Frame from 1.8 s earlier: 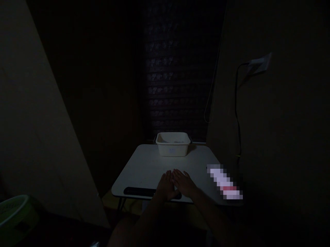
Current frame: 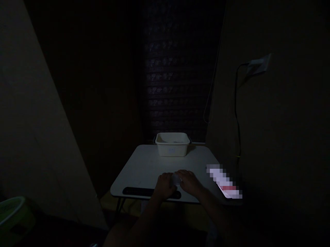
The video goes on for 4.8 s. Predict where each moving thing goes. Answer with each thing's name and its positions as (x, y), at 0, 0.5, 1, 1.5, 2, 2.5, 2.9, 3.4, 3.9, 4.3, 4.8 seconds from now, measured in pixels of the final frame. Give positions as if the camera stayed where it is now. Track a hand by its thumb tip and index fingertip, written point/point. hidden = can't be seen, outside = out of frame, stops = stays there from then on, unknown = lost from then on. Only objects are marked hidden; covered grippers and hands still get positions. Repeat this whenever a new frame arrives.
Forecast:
small clear plastic bag: (175, 180) (176, 179) (176, 179) (176, 181) (176, 180) (175, 178) (172, 176) (176, 168) stops
left hand: (175, 188)/(174, 175) (175, 188)/(174, 175) (176, 188)/(175, 175) (177, 189)/(175, 176) (178, 188)/(176, 176) (173, 184)/(174, 176) (172, 178)/(173, 179) (172, 162)/(173, 165) (172, 158)/(172, 164) (172, 159)/(172, 164) (175, 161)/(174, 165)
right hand: (183, 183)/(174, 174) (182, 176)/(177, 169) (182, 174)/(177, 168) (180, 174)/(177, 169) (178, 173)/(177, 168) (178, 179)/(172, 171) (176, 174)/(174, 174) (180, 159)/(178, 164) (182, 159)/(180, 162) stops

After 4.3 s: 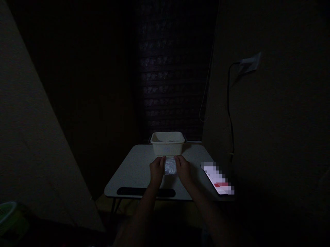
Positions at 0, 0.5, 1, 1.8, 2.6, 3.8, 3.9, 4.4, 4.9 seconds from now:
small clear plastic bag: (170, 165) (172, 166) (169, 162) (171, 165) (172, 172) (171, 174) (171, 174) (171, 175) (168, 177)
left hand: (165, 158)/(166, 164) (168, 160)/(168, 164) (165, 158)/(164, 160) (168, 162)/(168, 165) (168, 163)/(169, 163) (168, 165)/(170, 167) stops
right hand: (176, 158)/(173, 160) (177, 157)/(175, 161) (173, 162)/(173, 163) (174, 163)/(174, 164) (172, 162)/(172, 161) (171, 165)/(170, 166) (172, 166)/(171, 167) (179, 170)/(177, 170) (171, 169)/(169, 170)

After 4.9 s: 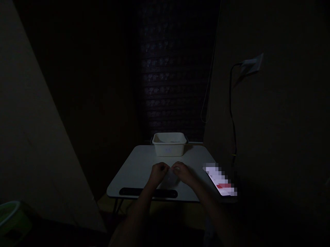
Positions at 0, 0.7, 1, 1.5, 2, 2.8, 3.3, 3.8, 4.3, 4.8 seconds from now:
small clear plastic bag: (170, 178) (171, 179) (172, 178) (173, 180) (175, 179) (179, 173) (179, 172) (173, 178) (171, 175) (173, 180)
left hand: (168, 168)/(170, 170) (169, 169)/(171, 171) (169, 169)/(171, 171) (171, 171)/(171, 174) (172, 171)/(172, 176) (171, 172)/(172, 175) (170, 175)/(171, 175) (173, 170)/(173, 174) (166, 167)/(166, 171) (170, 171)/(172, 173)
right hand: (173, 169)/(171, 171) (174, 170)/(172, 172) (178, 170)/(175, 170) (176, 170)/(173, 171) (177, 168)/(175, 169) (183, 163)/(181, 165) (183, 161)/(181, 164) (175, 168)/(173, 170) (179, 170)/(177, 173) (176, 170)/(173, 172)

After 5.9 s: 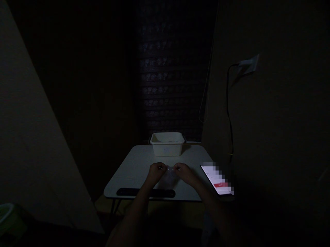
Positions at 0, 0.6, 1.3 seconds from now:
small clear plastic bag: (169, 178) (174, 176) (193, 153)
left hand: (166, 167)/(167, 171) (168, 167)/(169, 170) (164, 149)/(164, 140)
right hand: (175, 170)/(173, 171) (175, 170)/(176, 172) (192, 148)/(192, 150)

